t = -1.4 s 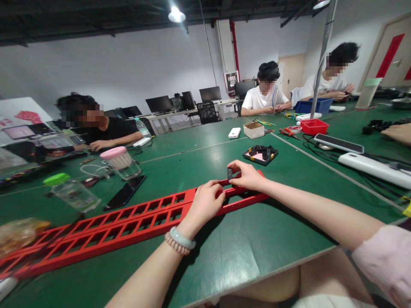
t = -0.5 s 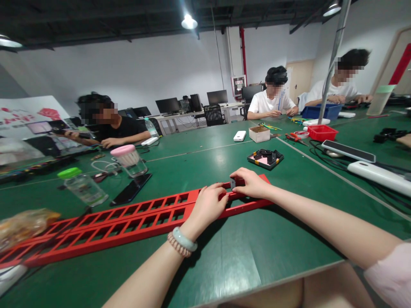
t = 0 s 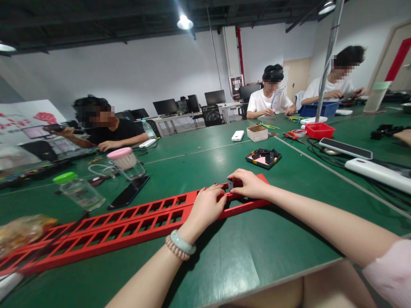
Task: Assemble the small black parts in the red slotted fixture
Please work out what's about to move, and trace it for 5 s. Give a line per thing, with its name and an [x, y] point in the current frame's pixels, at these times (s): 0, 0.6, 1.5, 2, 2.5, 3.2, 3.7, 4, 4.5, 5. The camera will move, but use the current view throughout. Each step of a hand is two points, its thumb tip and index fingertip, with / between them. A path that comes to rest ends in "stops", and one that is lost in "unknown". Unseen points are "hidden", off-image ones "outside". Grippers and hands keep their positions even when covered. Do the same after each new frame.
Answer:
right hand: [233, 191]/[228, 181] [233, 191]/[228, 181] [232, 191]/[225, 180] [231, 191]/[224, 182] [231, 191]/[224, 184] [230, 190]/[224, 184] [230, 192]/[227, 188] stops

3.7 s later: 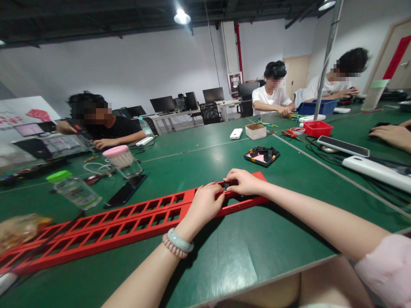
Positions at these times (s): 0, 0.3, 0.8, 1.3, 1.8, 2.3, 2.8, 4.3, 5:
right hand: [229, 190]/[225, 186] [228, 189]/[223, 186] [228, 189]/[223, 185] [228, 190]/[223, 187] [228, 190]/[223, 187] [229, 188]/[221, 180] [263, 156]/[264, 152] [233, 182]/[230, 175] [231, 190]/[228, 177]

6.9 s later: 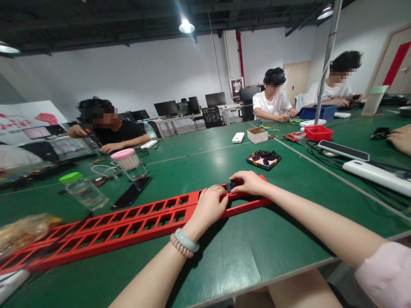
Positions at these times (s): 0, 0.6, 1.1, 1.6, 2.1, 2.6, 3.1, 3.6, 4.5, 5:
right hand: [232, 192]/[229, 182] [232, 192]/[229, 182] [232, 192]/[228, 182] [232, 192]/[228, 182] [233, 192]/[229, 183] [233, 192]/[231, 185] [234, 193]/[231, 191] [236, 191]/[235, 193] [236, 192]/[231, 191] [235, 191]/[231, 191]

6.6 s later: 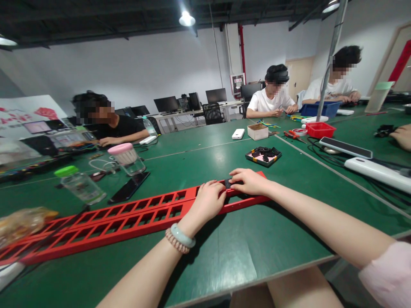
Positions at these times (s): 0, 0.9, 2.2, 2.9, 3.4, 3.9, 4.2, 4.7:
small black plastic part: hidden hidden [258, 151] [242, 175] [238, 178] stops
right hand: [232, 187]/[229, 186] [259, 159]/[261, 160] [257, 158]/[254, 156] [241, 181]/[234, 169] [237, 185]/[233, 174] [235, 186]/[230, 175] stops

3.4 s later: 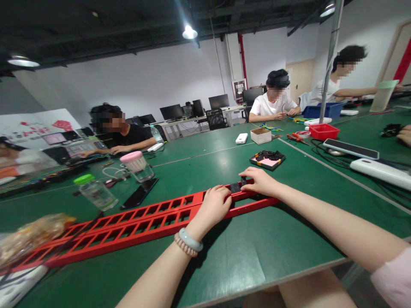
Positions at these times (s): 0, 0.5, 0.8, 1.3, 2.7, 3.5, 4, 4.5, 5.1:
right hand: [243, 188]/[238, 177] [241, 189]/[235, 179] [241, 189]/[236, 178] [241, 189]/[235, 180] [241, 189]/[235, 181] [241, 189]/[239, 185] stops

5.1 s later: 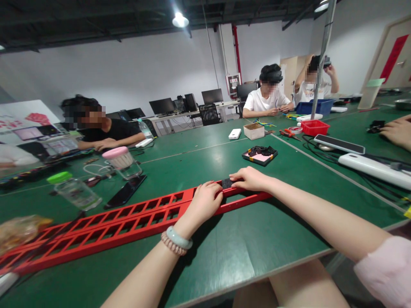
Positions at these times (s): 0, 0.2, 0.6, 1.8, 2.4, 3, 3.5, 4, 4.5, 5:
right hand: [233, 187]/[229, 183] [233, 187]/[230, 185] [233, 187]/[230, 185] [234, 186]/[230, 183] [233, 186]/[230, 183] [239, 170]/[235, 166] [250, 162]/[247, 152] [248, 165]/[247, 155] [249, 164]/[251, 159] [251, 163]/[253, 160]

